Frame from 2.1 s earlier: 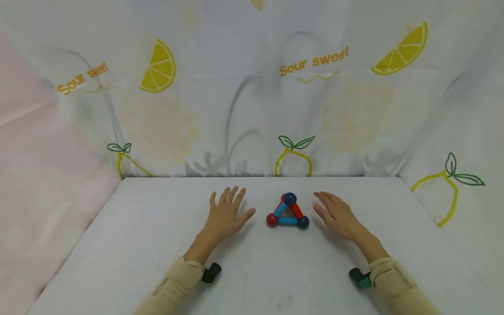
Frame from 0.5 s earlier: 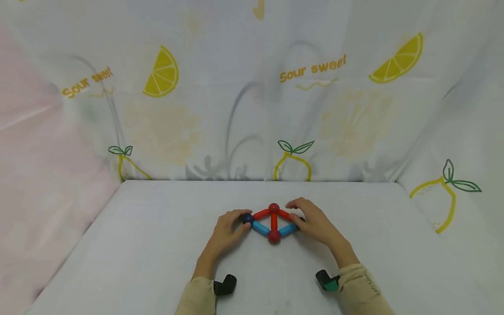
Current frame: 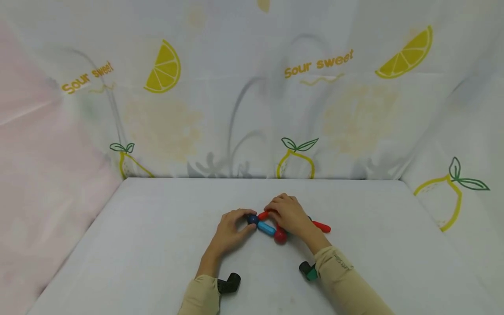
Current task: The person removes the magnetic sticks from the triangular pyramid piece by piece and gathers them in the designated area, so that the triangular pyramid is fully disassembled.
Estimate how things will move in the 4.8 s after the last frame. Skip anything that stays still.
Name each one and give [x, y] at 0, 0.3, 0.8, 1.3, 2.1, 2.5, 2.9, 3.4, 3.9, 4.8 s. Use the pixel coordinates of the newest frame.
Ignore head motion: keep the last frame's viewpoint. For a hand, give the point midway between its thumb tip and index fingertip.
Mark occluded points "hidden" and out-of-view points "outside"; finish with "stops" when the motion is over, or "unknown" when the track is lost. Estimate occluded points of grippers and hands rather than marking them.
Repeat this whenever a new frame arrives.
dark blue magnetic ball: [252, 220] [254, 223] [253, 221] [256, 187] stops
dark blue magnetic ball: [308, 220] [309, 221] [312, 223] [317, 221] [318, 221] [320, 221] hidden hidden hidden hidden
red magnetic ball: [284, 206] [285, 207] [286, 207] [290, 207] [290, 207] [290, 207] [292, 209] [291, 212] [285, 221] [282, 224]
red magnetic ball: [280, 236] [282, 235] [284, 231] [290, 230] [294, 232] [295, 232] [296, 233] [296, 240] [294, 252] [295, 255]
light blue magnetic stick: [266, 228] [267, 229] [270, 229] [276, 227] [276, 230] [255, 216] [236, 209] stops
light blue magnetic stick: hidden hidden hidden [297, 229] [297, 230] [301, 230] [301, 233] [302, 237] [298, 247] [299, 247]
red magnetic stick: [265, 215] [269, 212] [272, 212] [277, 211] [277, 211] [277, 211] [279, 214] [278, 218] [271, 223] [234, 216]
red magnetic stick: [280, 227] [283, 227] [285, 224] [287, 221] [288, 219] [290, 219] [291, 223] [291, 228] [286, 238] [285, 239]
red magnetic stick: [294, 214] [296, 214] [299, 214] hidden hidden hidden hidden [301, 219] [299, 221] [295, 225]
red magnetic stick: [322, 227] [327, 230] [327, 230] [333, 229] [333, 229] [333, 229] [339, 232] [340, 235] [332, 239] [336, 238]
left hand: [251, 220] [252, 223] [251, 218] [254, 187] [272, 232] [255, 219] [235, 210] [267, 216] [269, 224] [232, 216]
right hand: [263, 214] [266, 211] [268, 234] [278, 232] [279, 235] [282, 235] [285, 238] [285, 217] [278, 222] [284, 225]

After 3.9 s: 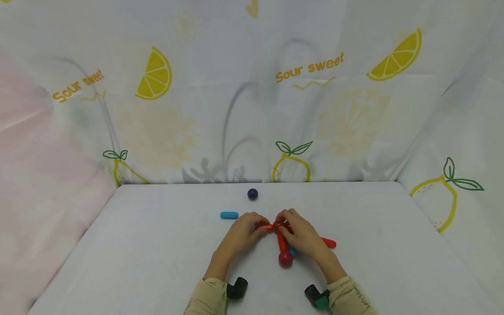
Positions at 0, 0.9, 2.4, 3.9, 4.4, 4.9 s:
red magnetic ball: [280, 226] [277, 228] [263, 235] [242, 196] stops
red magnetic ball: [285, 259] [285, 260] [291, 257] [287, 237] [284, 234] [285, 233]
light blue magnetic stick: [294, 252] [295, 252] [298, 249] hidden hidden [295, 232]
red magnetic stick: [266, 227] [229, 221] stops
red magnetic stick: [282, 242] [281, 244] [277, 246] [272, 237] [270, 234] [246, 230]
red magnetic stick: [294, 225] [290, 229] [296, 227] [304, 219] stops
left hand: [264, 229] [227, 222] [264, 238] [246, 199] [266, 235] [243, 232]
right hand: [274, 226] [279, 230] [278, 229] [272, 240] [271, 236] [276, 235]

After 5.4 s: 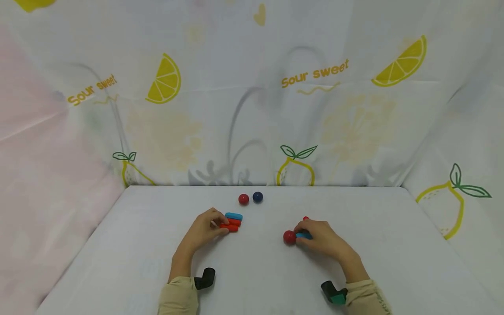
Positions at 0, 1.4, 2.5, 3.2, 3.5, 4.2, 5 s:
red magnetic ball: [290, 237] [273, 198] stops
light blue magnetic stick: [303, 235] [288, 238] [272, 252] [287, 247] [292, 250] [294, 235] [298, 235]
red magnetic stick: [306, 220] [291, 221] [270, 232] [267, 235] [266, 237] [270, 237] [223, 234]
red magnetic stick: hidden hidden hidden [295, 229] [291, 228] [276, 222] [271, 228]
left hand: [223, 229] [272, 200] [265, 232] [263, 237] [263, 240] [266, 240] [217, 234]
right hand: [292, 239] [278, 240] [261, 256] [273, 255] [283, 238] [278, 234] [280, 234]

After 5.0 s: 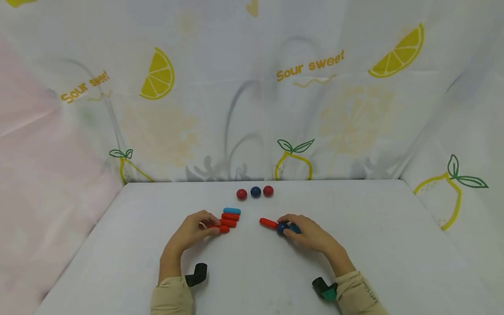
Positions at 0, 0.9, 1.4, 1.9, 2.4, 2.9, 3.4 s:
dark blue magnetic ball: [283, 228] [276, 233] [278, 232] [276, 229] [277, 225] [282, 187] [279, 191]
red magnetic stick: [269, 223] [262, 234] [219, 231] stops
left hand: [215, 230] [258, 237] [216, 233] [238, 220] [275, 222] [279, 187] [284, 211]
right hand: [277, 228] [271, 231] [274, 231] [283, 236] [282, 234] [290, 237] [290, 236]

